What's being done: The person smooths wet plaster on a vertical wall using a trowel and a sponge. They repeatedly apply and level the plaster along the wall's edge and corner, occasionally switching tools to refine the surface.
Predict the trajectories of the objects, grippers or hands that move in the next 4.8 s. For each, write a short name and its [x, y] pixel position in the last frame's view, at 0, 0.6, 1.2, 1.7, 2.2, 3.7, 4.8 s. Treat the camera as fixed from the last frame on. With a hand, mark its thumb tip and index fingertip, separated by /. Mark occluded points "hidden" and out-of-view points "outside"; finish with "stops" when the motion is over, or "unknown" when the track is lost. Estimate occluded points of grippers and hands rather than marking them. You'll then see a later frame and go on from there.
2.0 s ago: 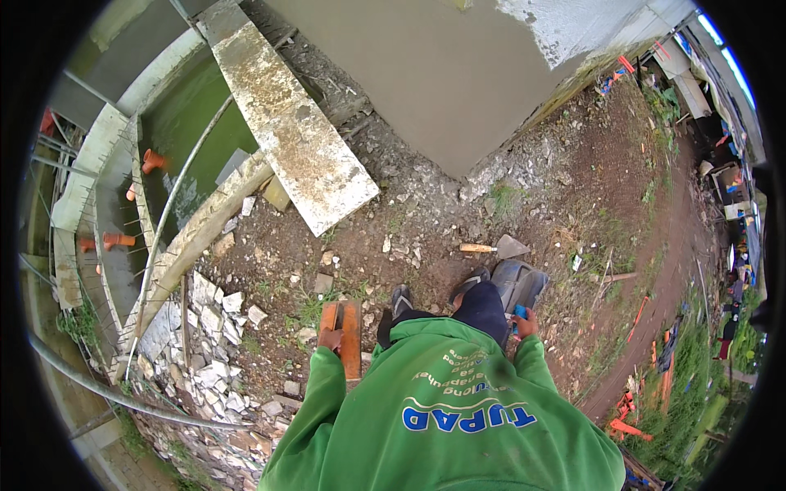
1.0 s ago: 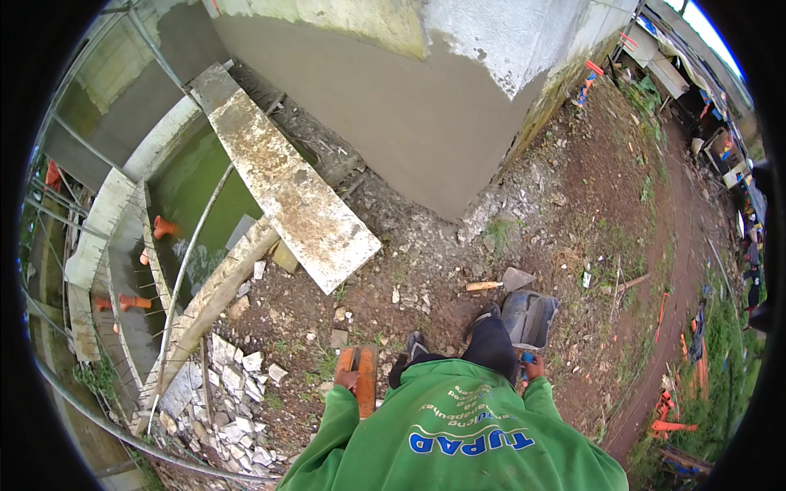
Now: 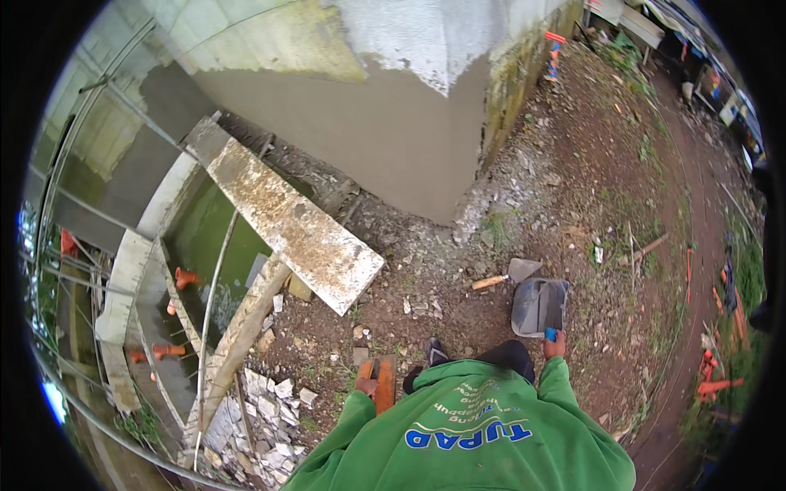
orange plastering float: [377, 383] [420, 352] [465, 359] [478, 349] [560, 293] [484, 95] [474, 124]
blue sponge: [551, 334] [568, 433] [587, 413] [592, 415] [569, 297] [447, 442] [400, 432]
left hand: [378, 380]/[374, 388] [418, 353]/[408, 343] [471, 358]/[460, 350] [486, 344]/[473, 337] [580, 306]/[567, 297] [455, 433]/[446, 441] [410, 425]/[404, 429]
right hand: [545, 339]/[557, 330] [566, 429]/[569, 429] [588, 410]/[591, 409] [597, 406]/[596, 406] [581, 308]/[578, 298] [487, 100]/[488, 106] [472, 128]/[473, 126]

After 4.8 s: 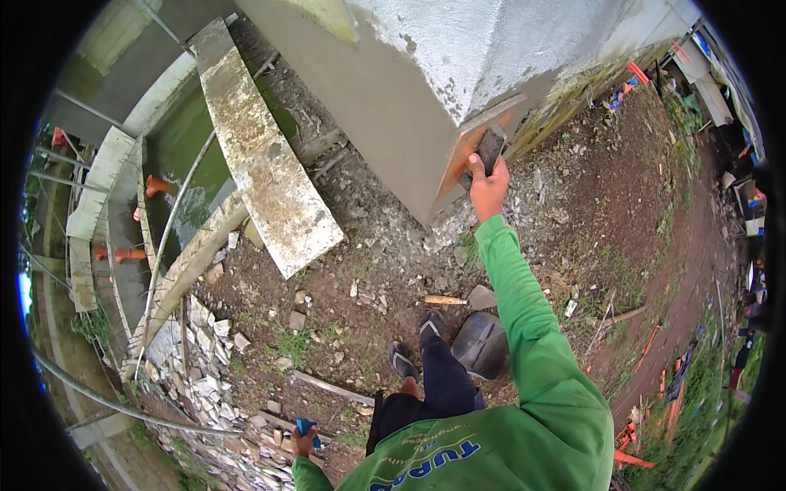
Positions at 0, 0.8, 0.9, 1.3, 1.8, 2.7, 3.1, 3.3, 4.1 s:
orange plastering float: [480, 147] [529, 70] [529, 72] [468, 202] [465, 177] [463, 178] [479, 77] [459, 185] [451, 184]
blue sponge: [306, 430] [303, 431] [303, 427] [290, 436] [290, 448] [279, 442] [278, 439] [279, 438] [272, 442]
left hand: [316, 427]/[311, 426] [310, 427]/[306, 426] [311, 424]/[306, 422] [300, 432]/[295, 431] [295, 442]/[291, 440] [285, 434]/[282, 434] [283, 432]/[281, 432] [286, 434]/[282, 433] [279, 438]/[275, 436]
right hand: [475, 153]/[479, 148] [534, 71]/[534, 73] [537, 68]/[536, 69] [467, 205]/[473, 202] [467, 183]/[473, 179] [459, 184]/[466, 180] [485, 109]/[494, 109] [458, 188]/[466, 185] [448, 190]/[458, 187]

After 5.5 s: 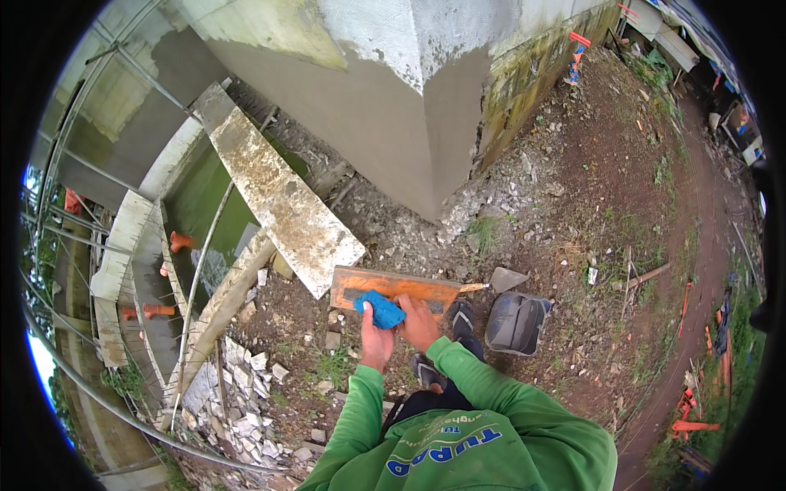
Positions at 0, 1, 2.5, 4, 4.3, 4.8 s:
orange plastering float: [395, 293] [395, 181] [392, 136] [413, 284] [428, 278] [472, 157]
blue sponge: [381, 309] [476, 317] [487, 308] [418, 304] [438, 296] [424, 325]
left hand: [363, 307]/[381, 299] [401, 185]/[392, 180] [396, 136]/[383, 128] [423, 308]/[405, 290] [439, 312]/[427, 285] [428, 336]/[413, 316]
right hand: [398, 316]/[398, 296] [477, 324]/[486, 313] [486, 318]/[494, 307] [430, 322]/[429, 312] [444, 286]/[442, 281] [474, 162]/[475, 153]

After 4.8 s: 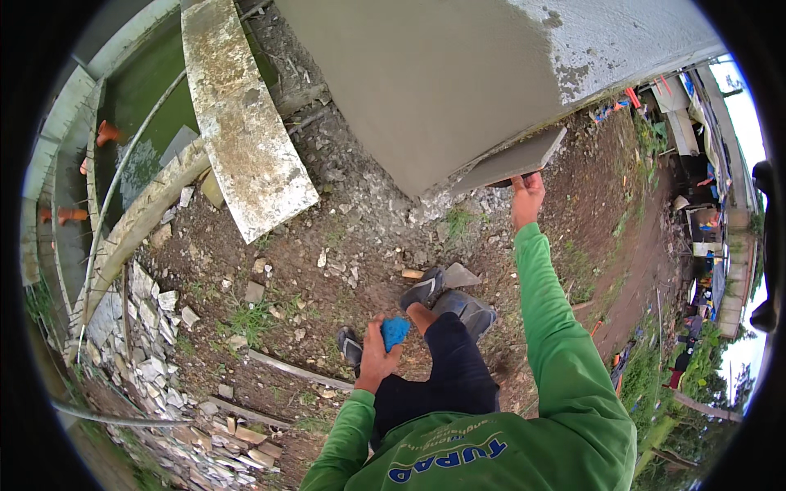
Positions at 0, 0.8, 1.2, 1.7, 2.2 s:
orange plastering float: [513, 164] [557, 147] [579, 117] [515, 366] [461, 448]
blue sponge: [394, 331] [319, 393] [311, 401] [289, 349] [325, 316]
left hand: [396, 345]/[382, 318] [324, 400]/[306, 391] [315, 406]/[295, 397] [291, 358]/[280, 347] [336, 327]/[329, 320]
right hand: [513, 172]/[518, 162] [565, 149]/[567, 149] [587, 110]/[590, 107] [529, 343]/[532, 340] [453, 442]/[455, 438]

